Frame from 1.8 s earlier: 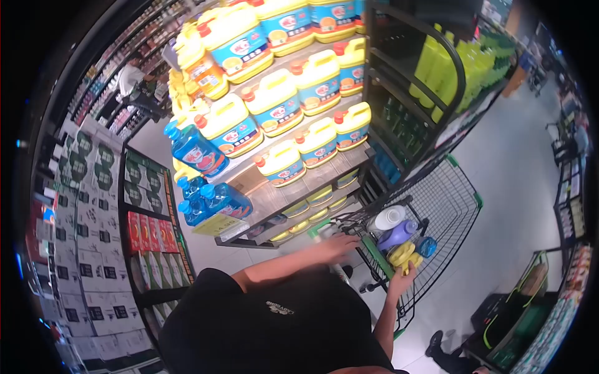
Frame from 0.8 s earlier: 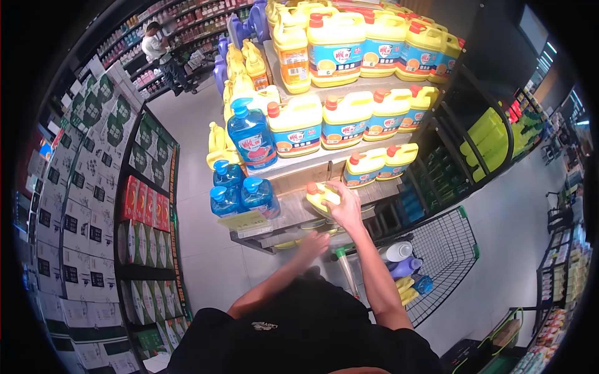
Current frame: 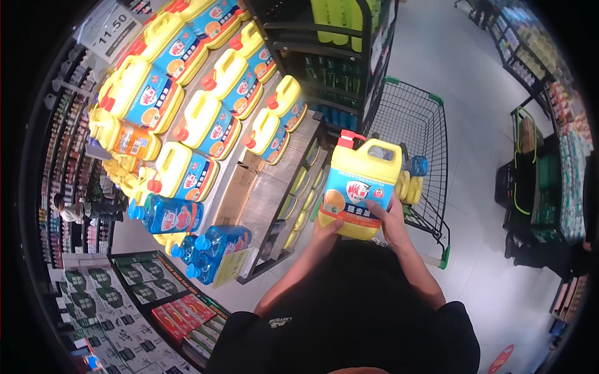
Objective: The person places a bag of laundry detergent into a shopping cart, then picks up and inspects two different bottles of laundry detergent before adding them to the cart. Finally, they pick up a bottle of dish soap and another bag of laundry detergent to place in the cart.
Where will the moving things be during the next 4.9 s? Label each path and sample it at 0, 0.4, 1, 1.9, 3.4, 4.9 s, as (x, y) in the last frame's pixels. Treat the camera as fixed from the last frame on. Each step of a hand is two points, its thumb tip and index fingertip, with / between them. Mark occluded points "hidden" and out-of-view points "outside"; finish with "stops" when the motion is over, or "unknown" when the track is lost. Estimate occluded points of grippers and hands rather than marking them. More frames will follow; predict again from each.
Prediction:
shopping cart with green trim: (412, 154) (412, 154) (412, 154) (412, 154) (412, 154) (419, 119)
yellow dish soap jug with red cap: (360, 187) (368, 179) (406, 218) (395, 216) (402, 163) (438, 57)
left hand: (343, 221)/(340, 204) (360, 221)/(346, 194) (380, 241)/(395, 240) (374, 199)/(386, 202) (369, 212)/(368, 201) (386, 160)/(381, 148)
right hand: (369, 202)/(372, 183) (395, 183)/(385, 175) (407, 170)/(393, 176) (424, 210)/(424, 201) (402, 164)/(405, 158) (447, 188)/(450, 182)

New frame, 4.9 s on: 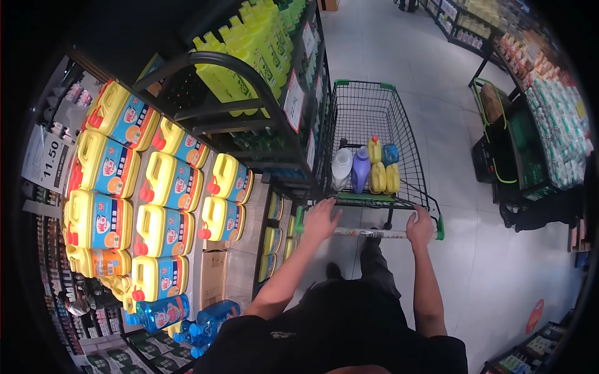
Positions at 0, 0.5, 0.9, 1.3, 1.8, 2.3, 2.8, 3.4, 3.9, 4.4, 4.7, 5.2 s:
shopping cart with green trim: (367, 151) (377, 116) (380, 97) (372, 84) (370, 74) (373, 65) (372, 67) (371, 69) (373, 70) (368, 58) (372, 54) (372, 54)
lime-green spray bottle: hidden (273, 26) (273, 26) (273, 26) (273, 26) (273, 26) (273, 26) (273, 26) (273, 26) (273, 26) (273, 26) (330, 12)
left hand: (340, 212)/(333, 199) (357, 171)/(350, 163) (366, 138)/(358, 133) (366, 112)/(359, 107) (364, 89)/(357, 86) (365, 80)/(359, 77) (364, 80)/(360, 77) (365, 82)/(359, 77) (364, 81)/(361, 77) (334, 69)/(329, 67) (317, 55)/(315, 55) (323, 40)/(336, 35)
right hand: (414, 215)/(417, 206) (425, 174)/(426, 166) (427, 143)/(427, 136) (424, 118)/(423, 111) (419, 98)/(419, 92) (414, 85)/(413, 79) (412, 83)/(407, 77) (412, 83)/(405, 77) (397, 72)/(388, 68) (303, 26)/(288, 11) (282, 37)/(269, 29) (334, 19)/(326, 15)

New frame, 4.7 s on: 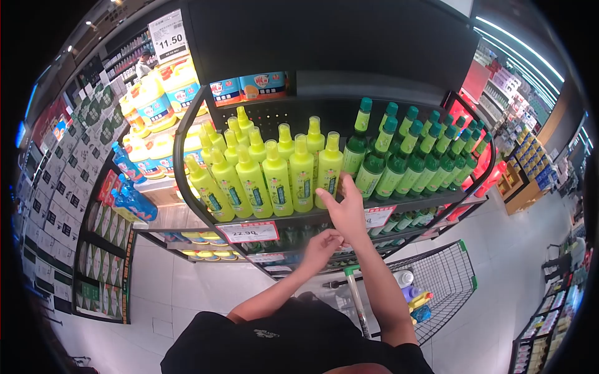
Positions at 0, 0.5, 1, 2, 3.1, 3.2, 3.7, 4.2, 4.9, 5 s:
shopping cart with green trim: (421, 288) (421, 288) (421, 288) (421, 288) (433, 291) (433, 291) (437, 289) (439, 289) (445, 290) (447, 288)
lime-green spray bottle: (328, 172) (397, 236) (432, 289) (425, 315) (416, 305) (412, 305) (419, 303) (420, 303) (480, 295) (480, 295)
left hand: (341, 239)/(344, 237) (355, 241)/(381, 253) (399, 281)/(405, 300) (388, 299)/(384, 313) (388, 310)/(388, 304) (387, 310)/(388, 304) (391, 310)/(392, 304) (394, 311)/(395, 304) (406, 305)/(407, 299) (413, 303)/(414, 295)
right hand: (321, 192)/(334, 170) (378, 248)/(395, 231) (430, 294)/(434, 284) (409, 337)/(413, 331) (393, 312)/(396, 307) (389, 315)/(391, 309) (394, 312)/(392, 309) (394, 313)/(393, 311) (421, 343)/(426, 339) (418, 347)/(424, 345)

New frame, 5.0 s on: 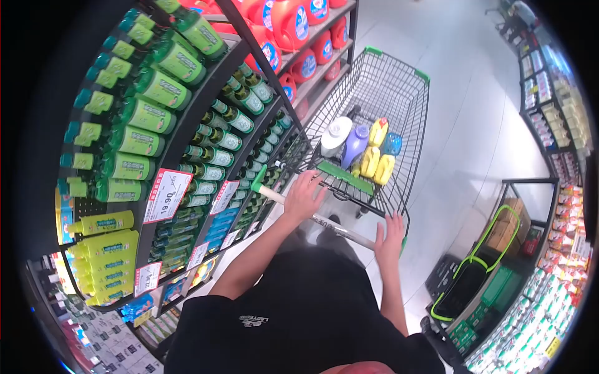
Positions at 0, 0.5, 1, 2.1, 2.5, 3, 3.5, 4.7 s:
shopping cart with green trim: (370, 129) (377, 115) (385, 71) (416, 23) (421, 14) outside outside outside
left hand: (325, 189)/(321, 179) (342, 164)/(334, 156) (349, 122)/(347, 117) (390, 53)/(383, 46) (404, 44)/(398, 38) (402, 28)/(397, 23) (395, 16)/(391, 10) outside
right hand: (381, 226)/(388, 217) (390, 207)/(389, 206) (407, 160)/(414, 154) (442, 75)/(445, 73) (454, 58)/(456, 55) (445, 34)/(448, 38) (435, 18)/(437, 20) outside

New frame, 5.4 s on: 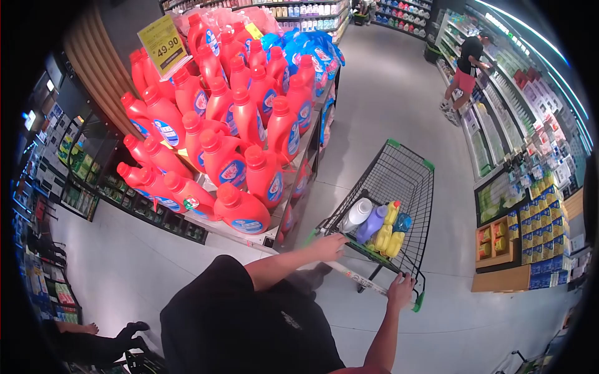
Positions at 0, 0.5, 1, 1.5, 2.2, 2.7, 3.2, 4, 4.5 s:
shopping cart with green trim: (384, 210) (384, 172) (382, 139) (378, 121) (381, 99) (379, 94) (378, 93) (373, 90) (367, 85)
left hand: (341, 252)/(347, 241) (357, 217)/(358, 206) (358, 173)/(354, 164) (357, 147)/(352, 142) (361, 124)/(356, 119) (361, 117)/(356, 113) (360, 115)/(355, 111) (358, 109)/(354, 106) (355, 103)/(352, 100)
right hand: (401, 274)/(407, 274) (413, 230)/(419, 229) (414, 185)/(419, 184) (409, 158)/(414, 159) (406, 134)/(411, 130) (405, 126)/(409, 123) (404, 124)/(407, 121) (401, 119)/(404, 116) (399, 114)/(401, 111)

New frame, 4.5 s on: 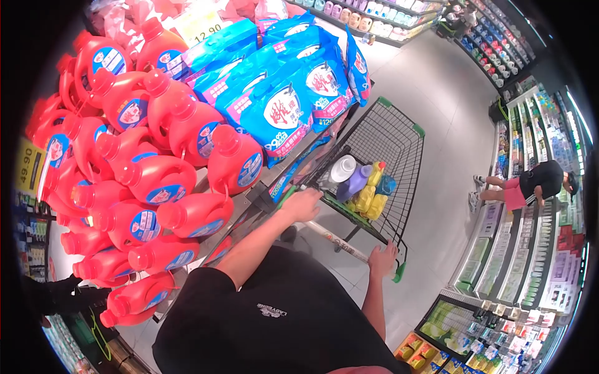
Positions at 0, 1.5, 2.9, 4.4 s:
shopping cart with green trim: (370, 170) (379, 150) (387, 142) (435, 123)
blue laundry detergent bag: (276, 112) (276, 112) (281, 107) (404, 169)
left hand: (319, 208)/(320, 193) (331, 185)/(331, 172) (287, 82)/(266, 69) (420, 135)/(424, 127)
right hand: (379, 248)/(389, 241) (389, 226)/(397, 220) (397, 220)/(405, 212) (434, 174)/(423, 170)

